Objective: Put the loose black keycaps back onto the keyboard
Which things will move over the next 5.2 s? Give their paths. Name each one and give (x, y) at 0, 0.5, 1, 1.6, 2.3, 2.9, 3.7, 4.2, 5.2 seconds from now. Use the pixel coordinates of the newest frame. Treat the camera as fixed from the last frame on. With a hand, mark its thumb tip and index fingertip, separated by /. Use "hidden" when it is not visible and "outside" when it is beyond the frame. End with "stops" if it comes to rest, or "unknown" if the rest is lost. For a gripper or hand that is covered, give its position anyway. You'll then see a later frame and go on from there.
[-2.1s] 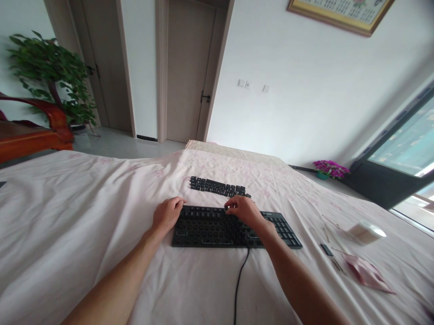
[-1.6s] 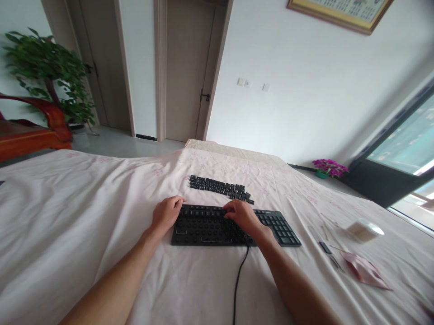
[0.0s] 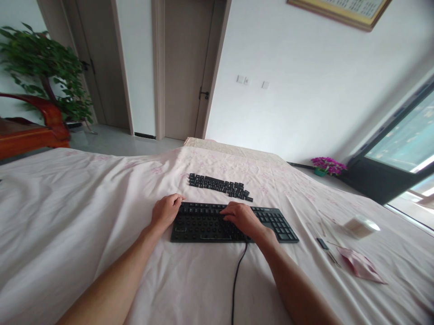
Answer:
small black keycap: (231, 195) (231, 195) (231, 195) (231, 195) (231, 195) (231, 195) (230, 195) (223, 198) (228, 212)
right hand: (226, 216)/(220, 214) (227, 212)/(222, 213) (224, 216)/(223, 218) (224, 211)/(223, 212) (228, 215)/(224, 217) (232, 212)/(227, 213) (232, 192)/(231, 194) (226, 198)/(223, 197) (228, 212)/(226, 212)

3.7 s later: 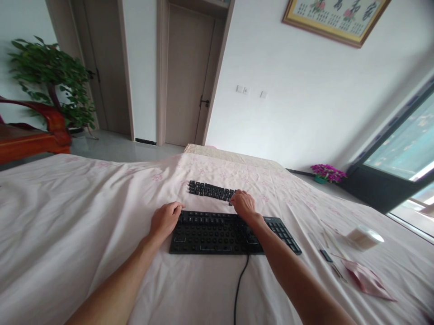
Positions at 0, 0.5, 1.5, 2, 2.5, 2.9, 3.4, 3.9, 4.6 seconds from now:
small black keycap: (231, 203) (224, 207) (228, 222) (229, 223) hidden hidden hidden hidden hidden
right hand: (232, 200)/(231, 203) (226, 206)/(224, 206) (229, 222)/(226, 221) (229, 222)/(229, 225) (235, 228)/(229, 227) (237, 226)/(230, 225) (241, 203)/(238, 202) (236, 205)/(234, 205) (232, 208)/(229, 207)

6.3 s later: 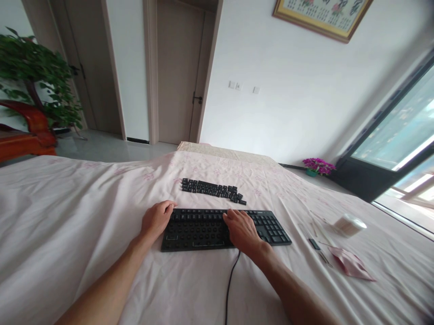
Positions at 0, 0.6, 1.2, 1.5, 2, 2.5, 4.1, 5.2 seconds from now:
small black keycap: (234, 200) (234, 200) (233, 198) (232, 200) (216, 210) (212, 226) (213, 232) (206, 240)
left hand: (172, 205)/(176, 206) (172, 204)/(176, 205) (172, 204)/(177, 205) (172, 204)/(177, 205) (192, 213)/(195, 204) (206, 228)/(206, 221) (210, 234)/(208, 229) (205, 241)/(201, 240)
right hand: (232, 226)/(225, 222) (237, 197)/(234, 199) (234, 197)/(233, 200) (233, 201)/(232, 200) (218, 209)/(216, 208) (213, 224)/(209, 224) (210, 230)/(206, 236) (201, 245)/(200, 244)

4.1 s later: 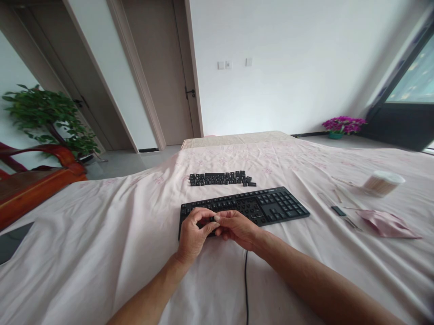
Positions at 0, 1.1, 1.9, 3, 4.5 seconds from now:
small black keycap: (214, 218) (211, 226) (216, 215) (237, 192) (239, 201)
left hand: (217, 221)/(215, 216) (214, 228)/(211, 227) (216, 216)/(219, 213) (188, 197)/(193, 197) (184, 201)/(188, 201)
right hand: (214, 217)/(213, 223) (209, 232)/(209, 231) (217, 209)/(221, 222) (239, 194)/(235, 192) (239, 201)/(239, 202)

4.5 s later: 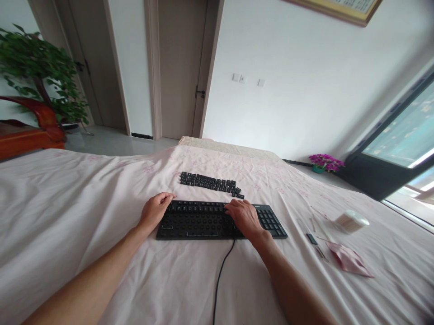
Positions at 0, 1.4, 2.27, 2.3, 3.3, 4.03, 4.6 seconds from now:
right hand: (226, 210)/(226, 211) (227, 210)/(227, 213) (226, 210)/(226, 212) (226, 210)/(226, 212) (233, 218)/(224, 211) (237, 192)/(235, 194) (233, 196)/(232, 196)

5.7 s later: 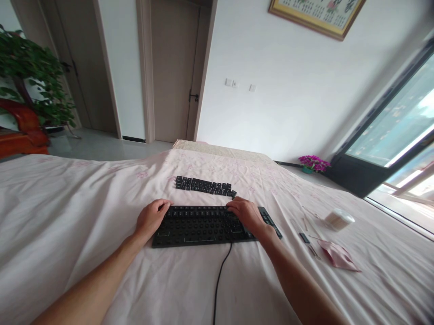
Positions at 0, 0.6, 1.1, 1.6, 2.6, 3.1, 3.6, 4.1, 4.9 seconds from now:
wide black keycap: (236, 199) (236, 199) (236, 199) (236, 199) (236, 199) (236, 202) (235, 198) (235, 212) (235, 213)
right hand: (230, 206)/(227, 208) (228, 214)/(228, 215) (231, 216)/(228, 217) (234, 221)/(226, 217) (240, 197)/(239, 200) (238, 202)/(237, 199) (235, 201)/(232, 197) (236, 213)/(232, 212) (235, 214)/(232, 213)

